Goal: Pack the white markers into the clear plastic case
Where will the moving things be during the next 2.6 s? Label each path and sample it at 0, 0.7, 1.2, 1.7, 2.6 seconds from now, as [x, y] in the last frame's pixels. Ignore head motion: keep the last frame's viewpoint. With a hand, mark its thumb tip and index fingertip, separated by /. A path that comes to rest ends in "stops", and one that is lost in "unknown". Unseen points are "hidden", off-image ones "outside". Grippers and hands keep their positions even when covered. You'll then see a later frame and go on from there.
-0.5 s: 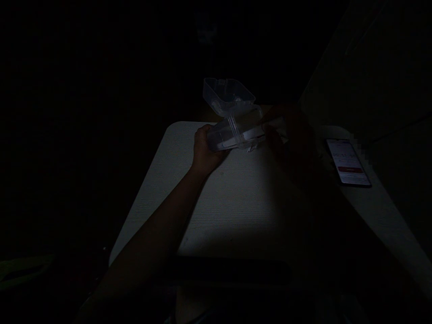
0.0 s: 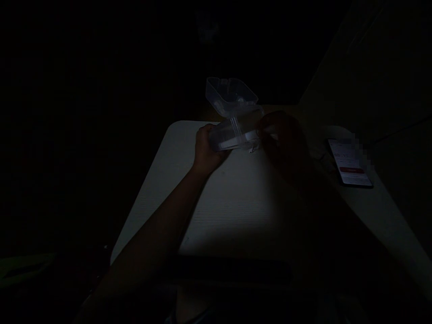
bunch of white markers: [246, 138] [230, 142] [229, 145] [229, 145] [239, 141]
right hand: [262, 131]/[251, 131] [248, 139]/[239, 136] [246, 142]/[238, 139] [245, 143]/[236, 144] [273, 132]/[273, 110]

